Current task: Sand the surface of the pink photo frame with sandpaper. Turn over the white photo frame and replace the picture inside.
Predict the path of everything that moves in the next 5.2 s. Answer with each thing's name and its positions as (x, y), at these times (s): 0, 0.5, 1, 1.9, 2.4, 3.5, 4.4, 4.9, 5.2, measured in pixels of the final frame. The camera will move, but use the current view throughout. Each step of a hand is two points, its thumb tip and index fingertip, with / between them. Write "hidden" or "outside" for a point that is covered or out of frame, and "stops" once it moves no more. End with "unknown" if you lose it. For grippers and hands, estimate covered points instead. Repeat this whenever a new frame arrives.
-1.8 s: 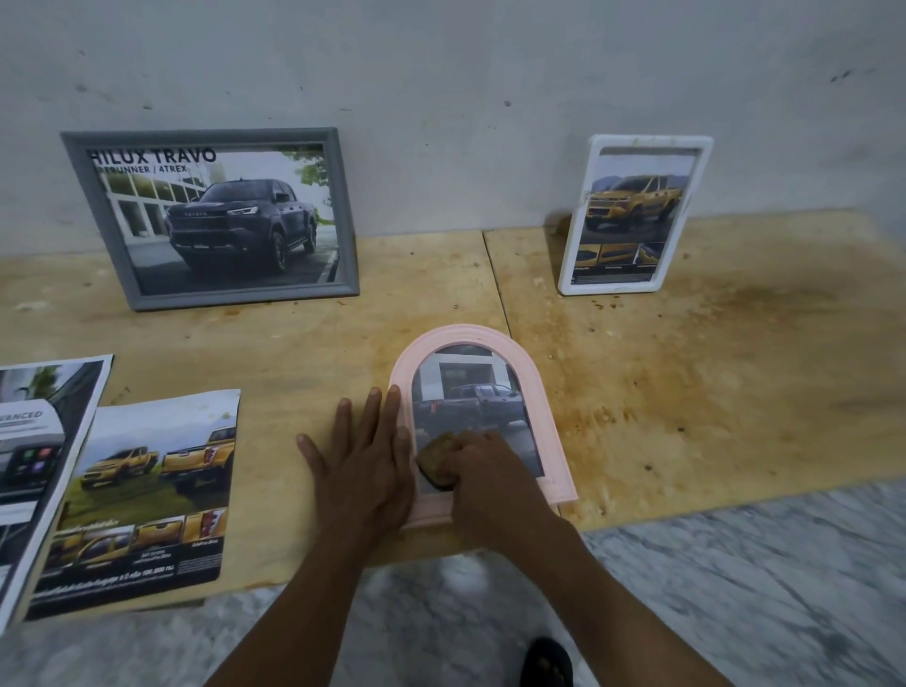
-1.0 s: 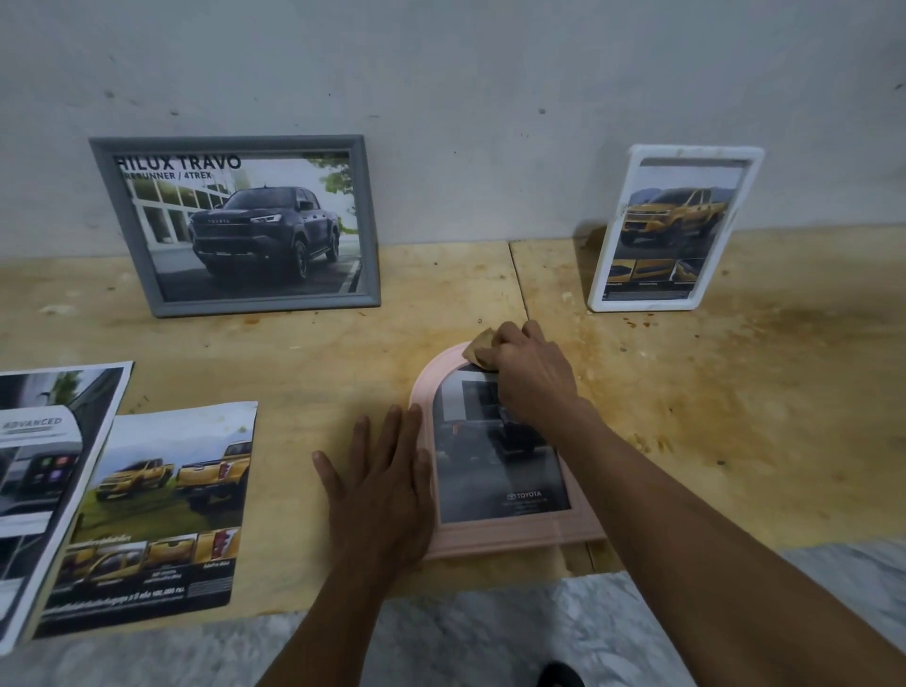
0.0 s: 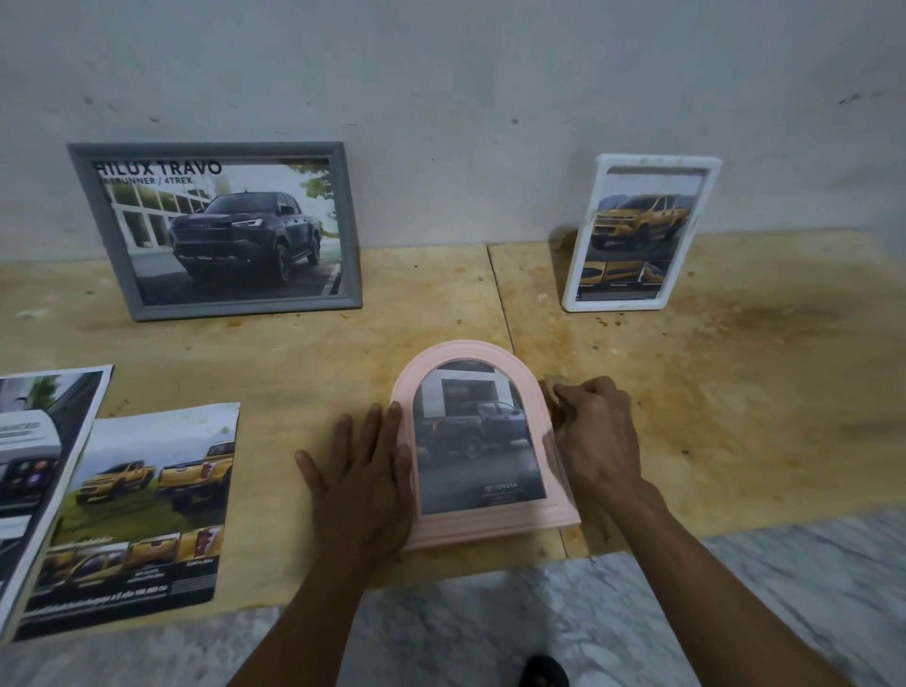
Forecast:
brown sandpaper piece: (558, 401) (595, 401) (614, 429) stops
pink arched photo frame: (477, 442) (477, 442) (473, 438) (471, 277) (469, 194) (463, 210) stops
left hand: (397, 447)/(388, 401) (403, 446)/(389, 402) (400, 435)/(393, 411) (375, 314)/(354, 280) (415, 227)/(391, 206) (403, 249)/(383, 229) (574, 310)/(551, 293) (608, 254)/(592, 238) (612, 252)/(601, 236)
right hand: (570, 413)/(561, 382) (596, 456)/(588, 432) (544, 459)/(538, 446) (568, 313)/(592, 270) (535, 209)/(551, 175) (513, 260)/(530, 232) (725, 290)/(717, 277) (666, 259)/(673, 233) (678, 251)/(674, 232)

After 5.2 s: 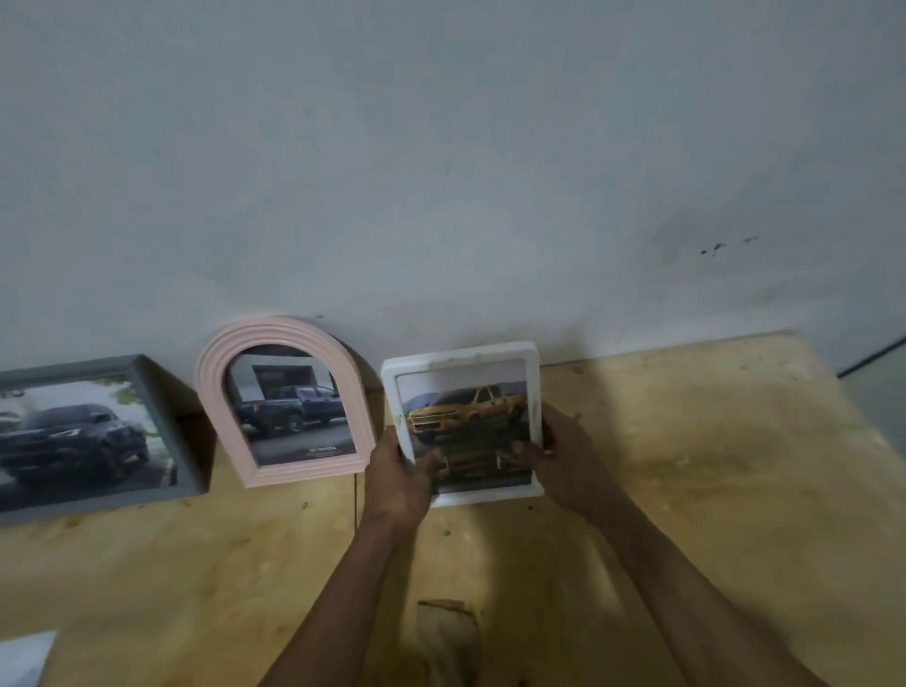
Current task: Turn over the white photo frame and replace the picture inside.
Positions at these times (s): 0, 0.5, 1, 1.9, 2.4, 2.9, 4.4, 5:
white photo frame: (466, 425) (212, 619) outside outside outside outside outside outside
yellow truck picture with safety page on reverse: (466, 428) (217, 619) hidden hidden hidden hidden hidden hidden
left hand: (437, 453)/(428, 430) (173, 650)/(164, 591) outside outside outside/(158, 672) outside/(171, 653) outside/(148, 673) outside
right hand: (516, 443)/(513, 419) (276, 669)/(263, 626) outside outside outside/(291, 664) outside/(315, 651) outside outside

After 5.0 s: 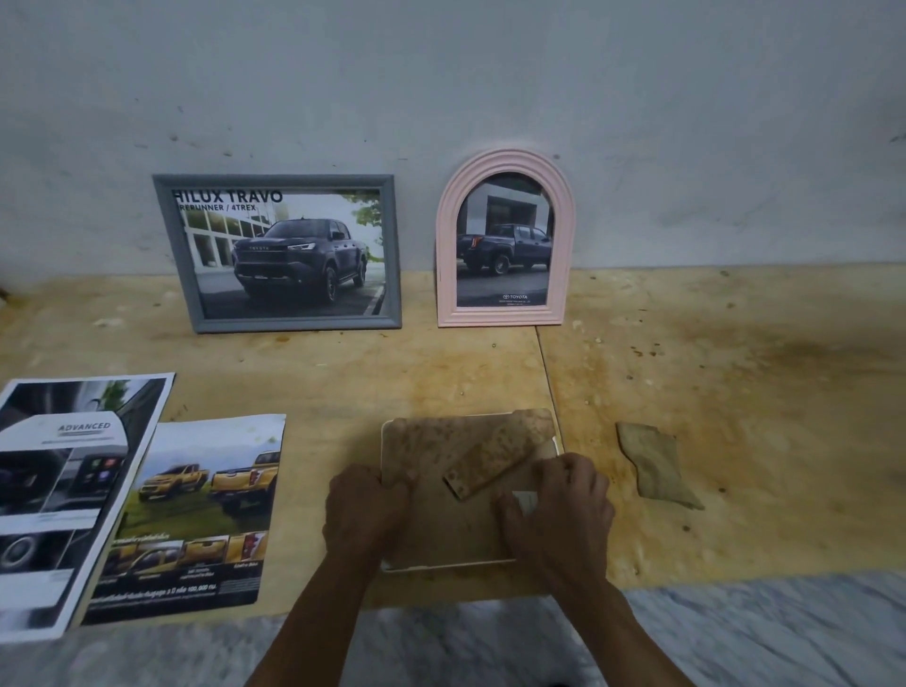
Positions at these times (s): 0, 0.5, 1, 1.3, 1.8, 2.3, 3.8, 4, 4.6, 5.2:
brown backing board with stand: (471, 489) (472, 487) (471, 485) (467, 487) (451, 487) (426, 485) (648, 363) (654, 359) (647, 362) (643, 364)
yellow truck picture with safety page on reverse: hidden hidden hidden hidden hidden (457, 521) (457, 521) (457, 521) (457, 521) (462, 491)
left hand: (412, 467)/(391, 502) (408, 465)/(393, 497) (417, 445)/(369, 470) (410, 450)/(382, 472) (385, 456)/(365, 468) (359, 455)/(347, 463) (644, 369)/(573, 342) (639, 372)/(581, 347) (624, 378)/(576, 346) (412, 466)/(375, 443)
right hand: (501, 489)/(538, 472) (508, 512)/(540, 484) (498, 498)/(546, 458) (522, 493)/(546, 449) (508, 494)/(550, 454) (487, 486)/(531, 433) (702, 364)/(731, 355) (692, 361)/(723, 356) (685, 366)/(715, 353) (538, 470)/(541, 436)

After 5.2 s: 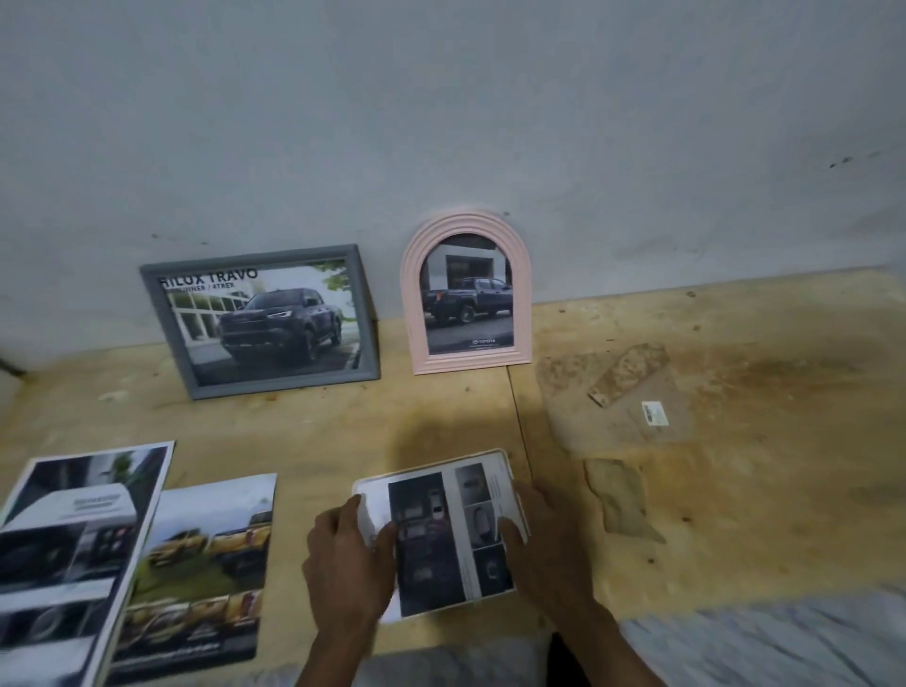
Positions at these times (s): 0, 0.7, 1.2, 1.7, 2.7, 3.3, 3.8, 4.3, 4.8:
yellow truck picture with safety page on reverse: (442, 535) (444, 535) (438, 531) (432, 525) outside (0, 618) (51, 595) (41, 590) (41, 590)
left hand: (390, 521)/(356, 499) (386, 484)/(365, 480) (374, 481)/(371, 505) (353, 477)/(356, 485) outside outside outside (132, 573)/(136, 554) (150, 578)/(164, 555)
right hand: (505, 517)/(507, 483) (488, 538)/(513, 497) (475, 515)/(513, 485) (492, 496)/(504, 504) (124, 668)/(134, 648) (56, 589)/(44, 579) (92, 570)/(101, 555) (238, 555)/(269, 547) (215, 565)/(240, 555)

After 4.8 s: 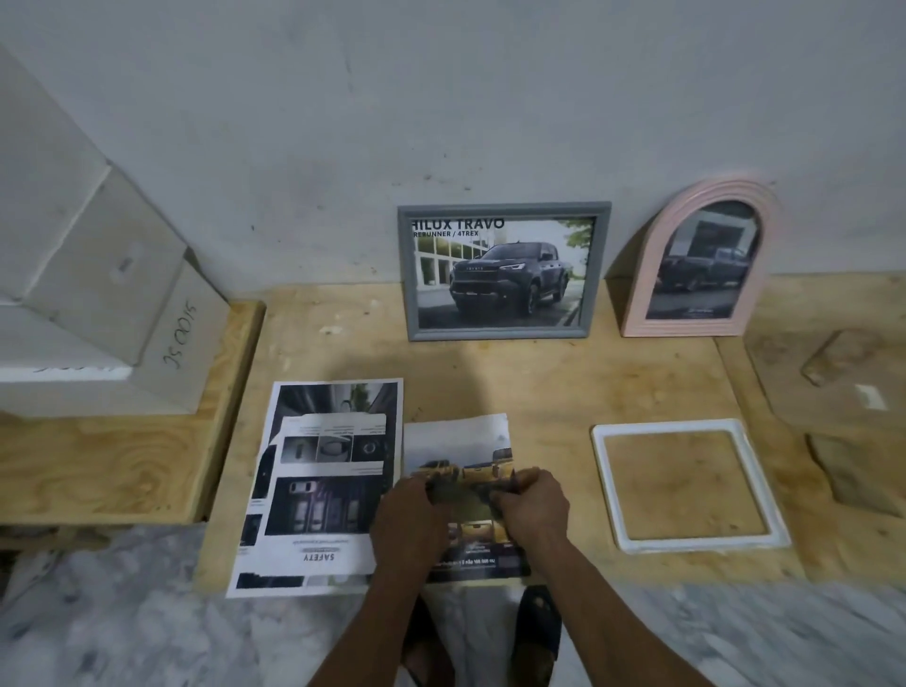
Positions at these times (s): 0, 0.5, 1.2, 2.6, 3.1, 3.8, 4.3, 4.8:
picture of two yellow trucks on grass: (464, 496) (525, 424) (722, 478) (694, 486) (683, 484) stops
left hand: (439, 499)/(440, 480) (490, 392)/(520, 407) (670, 442)/(659, 439) (650, 477)/(607, 455) (650, 483)/(596, 451) (661, 488)/(605, 448) (665, 495)/(607, 447) (691, 441)/(656, 411)
right hand: (486, 494)/(504, 487) (520, 476)/(498, 429) (820, 532)/(826, 521) (769, 490)/(787, 478) (754, 489)/(759, 450) (737, 496)/(742, 457) (743, 499)/(749, 459) (798, 470)/(798, 443)

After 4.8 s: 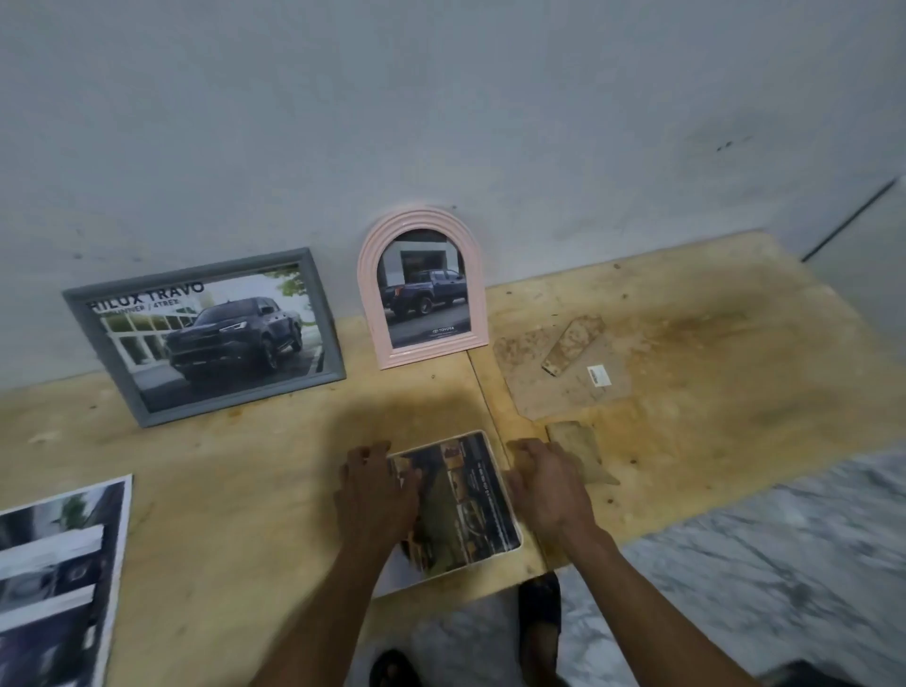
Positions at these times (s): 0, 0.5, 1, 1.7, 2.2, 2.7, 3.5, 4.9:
brown backing board with stand: (562, 367) (557, 366) (568, 376) (477, 515) (484, 496) (463, 498) (430, 508) (432, 510)
left hand: (415, 469)/(388, 445) (535, 376)/(502, 367) (540, 366)/(525, 374) (425, 520)/(398, 515) (362, 528)/(342, 517) (363, 527)/(344, 523) (351, 520)/(344, 519) (433, 546)/(386, 483)
right hand: (510, 470)/(514, 442) (601, 360)/(616, 342) (621, 340)/(621, 352) (508, 473)/(535, 442) (510, 464)/(539, 437) (485, 466)/(518, 438) (463, 471)/(493, 447) (464, 504)/(472, 439)

